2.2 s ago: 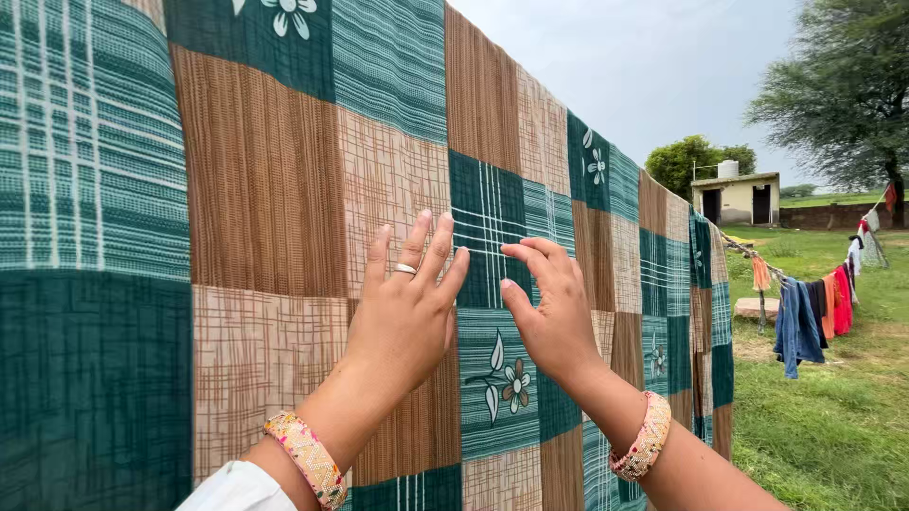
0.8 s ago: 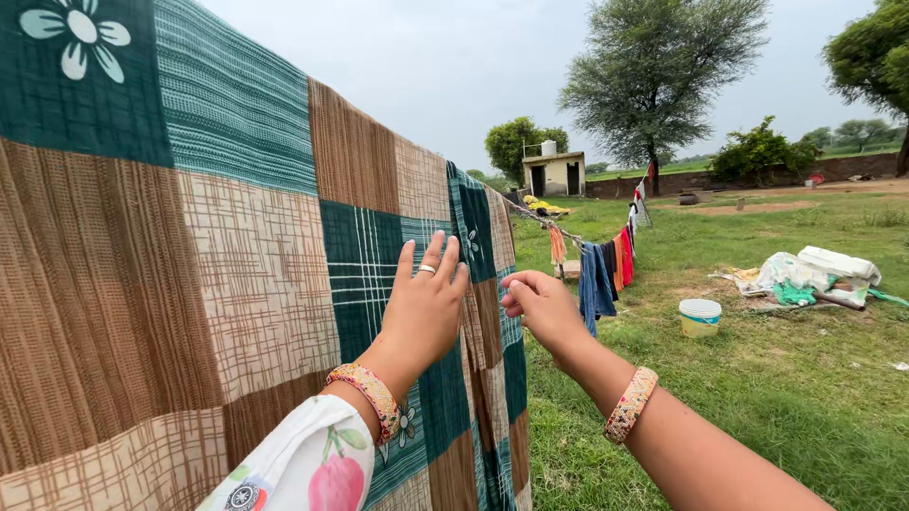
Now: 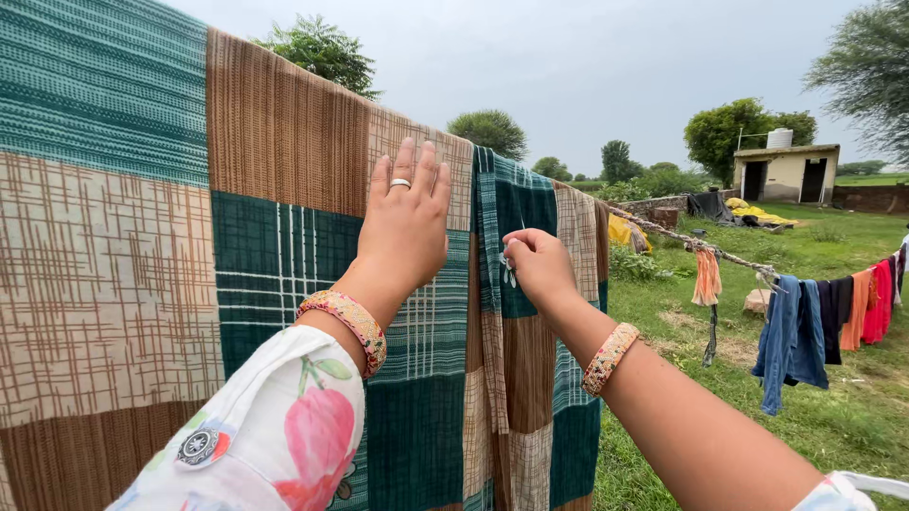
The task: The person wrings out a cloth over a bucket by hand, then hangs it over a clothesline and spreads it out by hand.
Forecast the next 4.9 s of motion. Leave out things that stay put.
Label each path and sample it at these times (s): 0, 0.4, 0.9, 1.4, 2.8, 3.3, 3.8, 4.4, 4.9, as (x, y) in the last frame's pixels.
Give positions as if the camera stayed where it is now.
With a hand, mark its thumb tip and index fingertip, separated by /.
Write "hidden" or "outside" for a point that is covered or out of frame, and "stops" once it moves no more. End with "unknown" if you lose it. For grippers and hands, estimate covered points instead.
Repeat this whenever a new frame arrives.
teal and brown checkered sheet: (313, 270) (281, 261) (260, 259) (177, 274) (275, 231) (170, 201) (164, 194) (167, 211) (139, 207)
left hand: (435, 219)/(441, 162) (437, 204)/(441, 149) (392, 217)/(391, 156) (347, 220)/(355, 159) outside outside outside (136, 28)/(63, 8) (133, 291)/(95, 272)
right hand: (509, 241)/(501, 241) (482, 198)/(490, 196) (499, 155)/(497, 167) (359, 121)/(354, 109) (331, 94)/(333, 66) (289, 69)/(277, 35) (271, 86)/(256, 69) (312, 102)/(306, 90) (306, 95)/(298, 86)

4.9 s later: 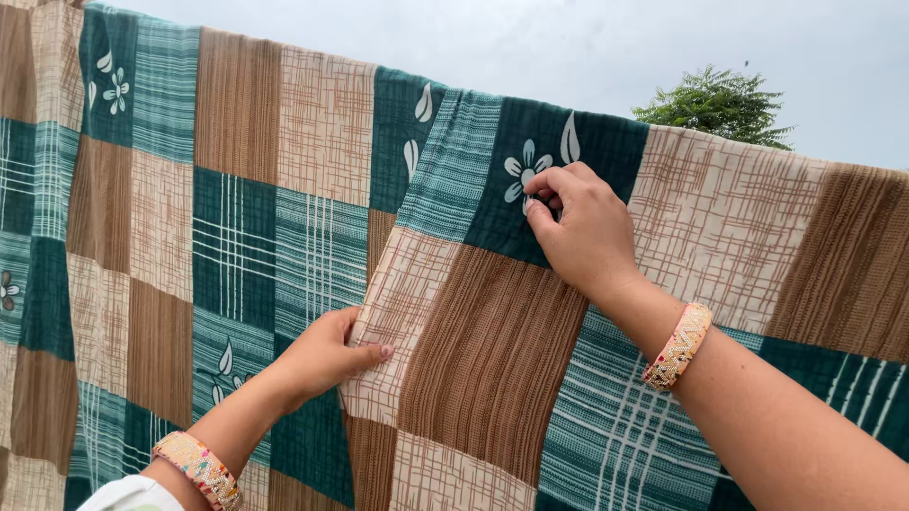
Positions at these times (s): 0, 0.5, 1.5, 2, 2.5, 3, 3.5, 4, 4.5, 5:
teal and brown checkered sheet: (447, 291) (454, 281) (575, 287) (619, 309) (609, 292) (492, 290) (320, 281) (290, 271) (294, 247) (233, 207)
left hand: (394, 348)/(399, 330) (459, 210)/(428, 190) (504, 141)/(518, 92) (735, 173)/(728, 133) (721, 190)/(719, 125) (432, 148)/(370, 111) (297, 138)/(304, 146) (324, 182)/(316, 164) (319, 139)/(347, 123) (223, 107)/(251, 88)
right hand: (531, 203)/(530, 195) (537, 206)/(530, 203) (809, 181)/(806, 169) outside outside (617, 195)/(618, 196) (356, 177)/(372, 167) (337, 112)/(382, 154) (381, 86)/(395, 100) (296, 38)/(313, 50)

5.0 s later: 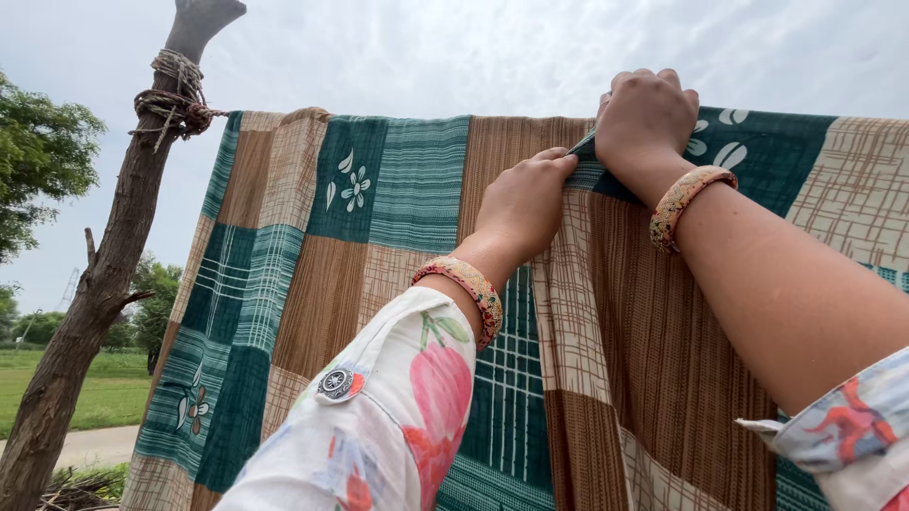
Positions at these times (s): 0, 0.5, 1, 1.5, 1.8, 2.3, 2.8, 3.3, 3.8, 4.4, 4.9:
teal and brown checkered sheet: (525, 312) (462, 290) (439, 270) (453, 272) (438, 253) (403, 261) (408, 322) (443, 387) (454, 419) (456, 441) (439, 492)
left hand: (541, 189)/(571, 163) (462, 171)/(492, 146) (432, 172)/(462, 143) (435, 168)/(460, 137) (410, 157)/(427, 123) (363, 180)/(367, 165) (366, 308)/(377, 295) (275, 416)/(277, 414) (245, 440)/(255, 446) (227, 489)/(247, 477) (331, 454)/(323, 424)
right hand: (607, 101)/(619, 113) (532, 89)/(548, 111) (506, 91)/(529, 93) (512, 78)/(533, 86) (463, 79)/(480, 87) (367, 127)/(382, 97) (367, 239)/(378, 198) (370, 408)/(378, 351) (405, 449)/(420, 380) (415, 455)/(444, 386) (405, 493)/(443, 417)

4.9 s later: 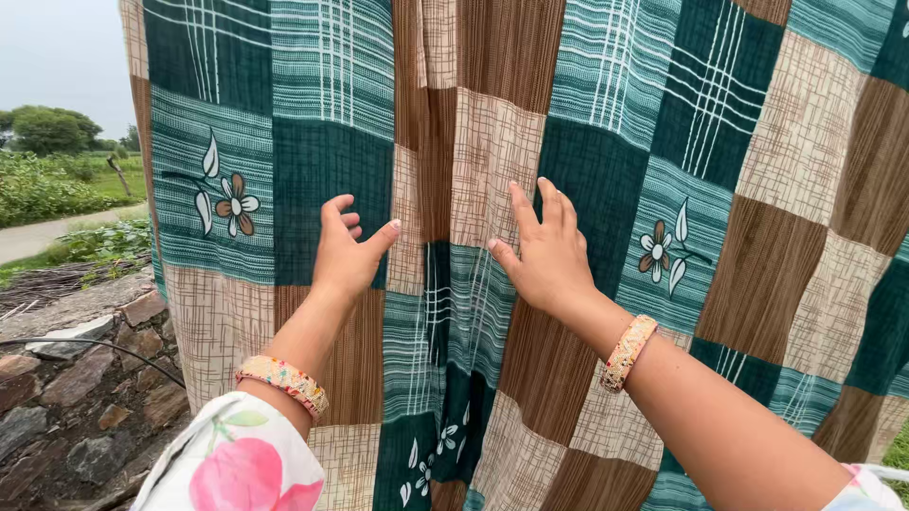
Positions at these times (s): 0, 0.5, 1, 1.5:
teal and brown checkered sheet: (511, 241) (534, 263) (545, 263) (580, 267)
left hand: (395, 227)/(352, 205) (501, 263)/(464, 214) (472, 248)/(432, 180) (549, 291)/(581, 244)
right hand: (493, 244)/(518, 185) (595, 262)/(677, 205) (645, 286)/(659, 263) (699, 322)/(723, 288)

